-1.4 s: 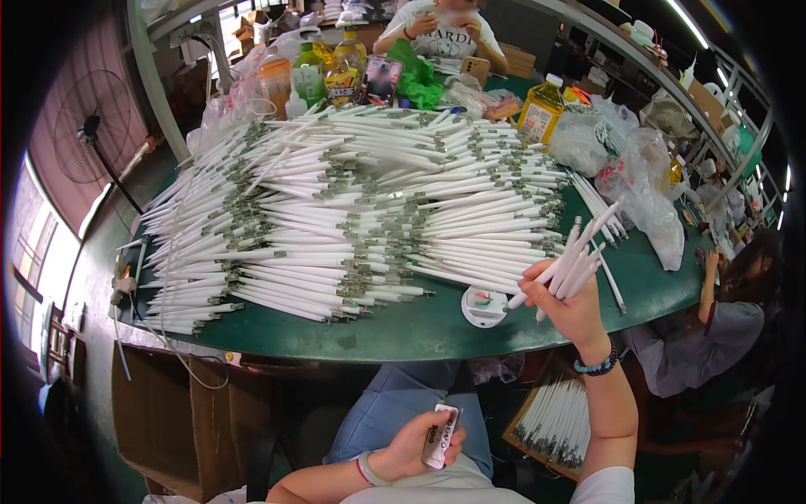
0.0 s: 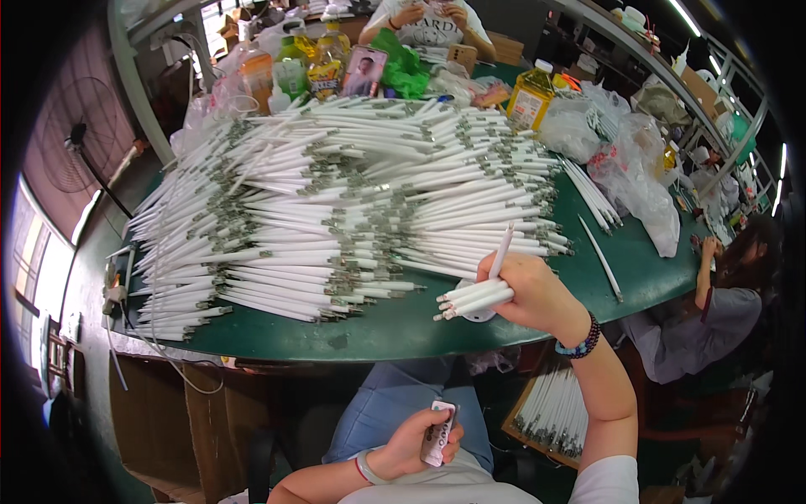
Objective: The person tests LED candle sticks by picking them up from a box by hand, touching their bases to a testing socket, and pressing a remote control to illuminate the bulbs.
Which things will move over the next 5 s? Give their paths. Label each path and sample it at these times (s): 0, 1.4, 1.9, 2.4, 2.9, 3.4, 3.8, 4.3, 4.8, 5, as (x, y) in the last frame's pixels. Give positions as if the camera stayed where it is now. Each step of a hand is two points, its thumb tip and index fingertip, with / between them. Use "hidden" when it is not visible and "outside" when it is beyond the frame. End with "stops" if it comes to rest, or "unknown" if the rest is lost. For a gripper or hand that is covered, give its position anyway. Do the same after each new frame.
small bunch of white LED candle sticks: (485, 290) (510, 210) (566, 251) (544, 260) (536, 254) (519, 255) (517, 256) (514, 250) (491, 241) (490, 258)
left hand: (442, 411)/(447, 426) (432, 404)/(451, 420) (432, 397)/(448, 416) (434, 398)/(447, 420) (431, 401)/(440, 419) (435, 406)/(438, 418) (439, 412)/(447, 421) (426, 401)/(450, 412) stops
right hand: (490, 297)/(488, 279) (527, 221)/(523, 205) (538, 249)/(534, 249) (513, 273)/(512, 272) (504, 269)/(508, 263) (492, 277)/(496, 253) (490, 276)/(497, 267) (492, 274)/(498, 254) (509, 248)/(513, 232) (507, 247)/(505, 233)

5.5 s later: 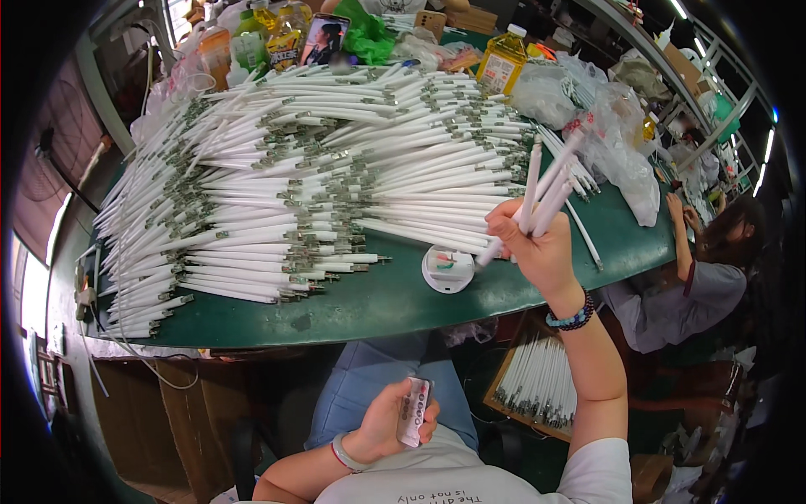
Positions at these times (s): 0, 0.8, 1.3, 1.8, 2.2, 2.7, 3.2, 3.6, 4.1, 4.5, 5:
small bunch of white LED candle sticks: (538, 199) (483, 220) (482, 217) (477, 203) (551, 207) (520, 223) (483, 233) (481, 225) (483, 226) (484, 225) (455, 179)
left hand: (404, 379)/(425, 401) (419, 396)/(425, 401) (415, 393)/(432, 403) (408, 387)/(432, 397) (410, 385)/(432, 395) (407, 384)/(430, 394) (414, 388)/(427, 403) (422, 396)/(424, 405) (417, 392)/(430, 406) (413, 388)/(423, 405) (408, 386)/(419, 404)
right hand: (493, 221)/(494, 221) (455, 248)/(463, 231) (454, 246)/(464, 233) (488, 195)/(471, 173) (505, 211)/(499, 215) (487, 236)/(481, 230) (464, 263)/(463, 247) (466, 264)/(463, 246) (467, 265)/(463, 246) (469, 258)/(463, 240) (475, 171)/(467, 150)

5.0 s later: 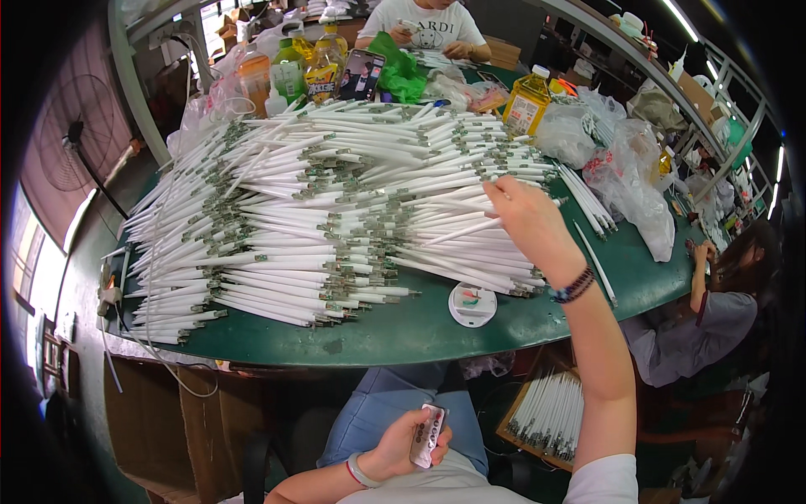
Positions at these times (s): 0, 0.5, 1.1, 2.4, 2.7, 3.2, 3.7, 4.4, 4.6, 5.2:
small bunch of white LED candle sticks: (479, 219) (574, 252) (517, 262) (493, 215) (466, 217) (543, 253) (506, 254) (509, 250) (508, 238) (470, 213)
left hand: (425, 410)/(435, 427) (429, 410)/(442, 431) (427, 410)/(439, 430) (428, 411)/(444, 427) (423, 409)/(442, 423) (427, 407)/(442, 423) (440, 416)/(443, 423) (431, 412)/(446, 421) (425, 407)/(446, 416) (413, 399)/(432, 416)
right hand: (497, 212)/(490, 192) (540, 256)/(540, 274) (495, 276)/(498, 271) (490, 244)/(490, 221) (493, 217)/(487, 195) (507, 265)/(511, 270) (481, 281)/(486, 275) (482, 279)/(488, 274) (487, 261)/(495, 254) (476, 232)/(483, 213)

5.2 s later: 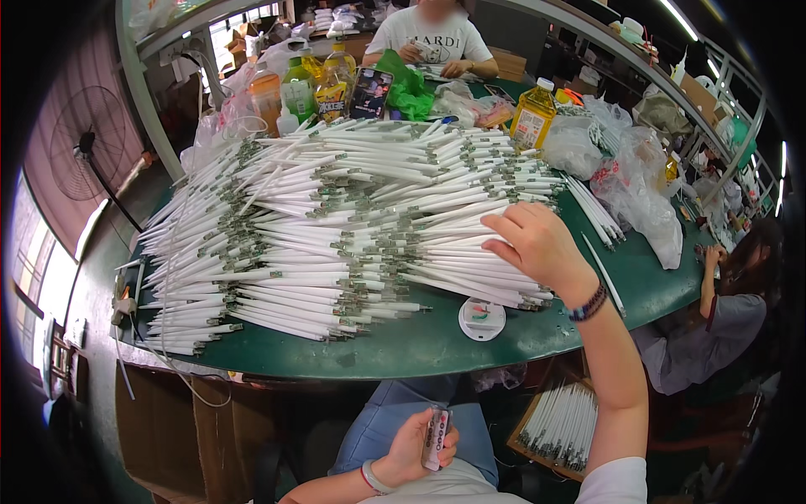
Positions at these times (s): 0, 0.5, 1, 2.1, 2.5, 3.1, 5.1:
large bunch of white LED candle sticks: hidden hidden hidden hidden (594, 434) (583, 420) (615, 281)
left hand: (428, 410)/(446, 427) (440, 416)/(456, 431) (444, 418)/(464, 433) (430, 418)/(447, 429) (436, 414)/(454, 425) unknown
right hand: (491, 249)/(498, 230) outside unknown

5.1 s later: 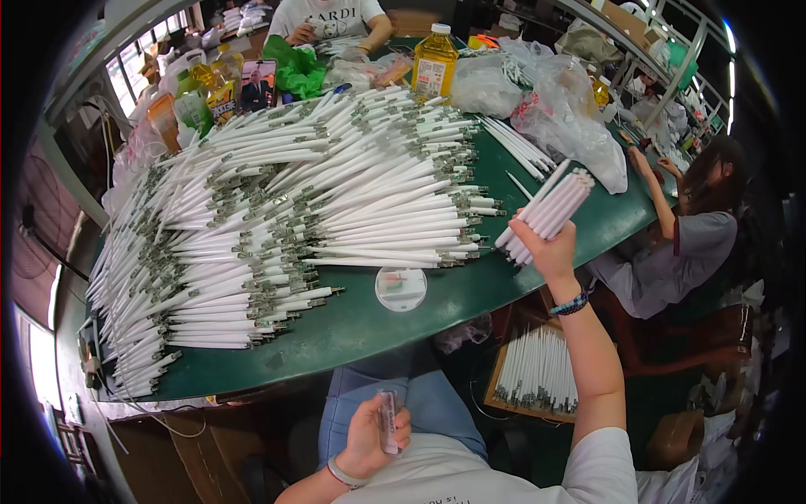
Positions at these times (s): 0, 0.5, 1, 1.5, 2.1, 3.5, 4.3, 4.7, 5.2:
small remote control in plastic wrap: (389, 422) (386, 423) (388, 419) (391, 424) (389, 426) (397, 440) (397, 441) (397, 443) (363, 372)
large bunch of white LED candle sticks: (545, 217) (554, 221) (551, 225) (559, 232) (529, 245) (438, 230) (429, 235) (425, 225) (450, 235)
left hand: (377, 395)/(394, 406) (377, 396)/(396, 406) (380, 392)/(399, 403) (383, 396)/(400, 410) (379, 400)/(397, 411) (395, 418)/(409, 428) (397, 421)/(404, 432) (400, 426)/(407, 432) (410, 381)/(374, 359)
right hand: (515, 225)/(519, 215) (524, 222)/(533, 210) (527, 229)/(534, 216) (528, 235)/(537, 228) (485, 258)/(493, 248) (400, 259)/(416, 245) (397, 261)/(407, 239) (402, 257)/(416, 238) (404, 264)/(417, 257)

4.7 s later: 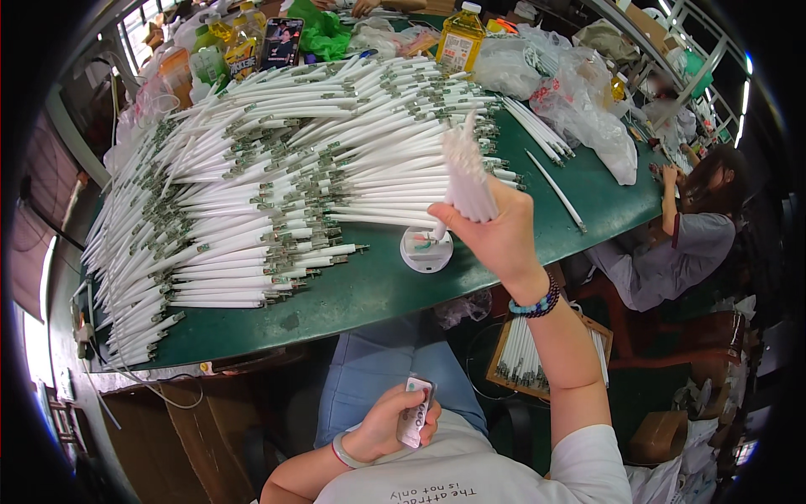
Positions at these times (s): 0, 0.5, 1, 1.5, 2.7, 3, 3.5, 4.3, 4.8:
small remote control in plastic wrap: (414, 409) (394, 328) (388, 324) (390, 323) (393, 319) (391, 319) (397, 319) (382, 314) (385, 328)
large bunch of white LED candle sticks: (466, 183) (501, 190) (525, 210) (525, 215) (540, 215) (541, 219) (539, 212) (527, 220) (521, 229)
left hand: (419, 392)/(425, 398) (442, 340)/(408, 315) (430, 333)/(404, 313) (424, 328)/(402, 312) (432, 327)/(409, 308) (429, 323)/(407, 306) (433, 321)/(412, 304) (417, 316)/(392, 296) (427, 328)/(397, 306)
right hand: (441, 212)/(456, 195) (458, 212)/(466, 209) (487, 229)/(482, 203) (494, 227)/(488, 206) (479, 259)/(490, 230) (479, 264)/(491, 237) (481, 258)/(492, 227) (482, 241)/(490, 217) (490, 238)/(493, 217)

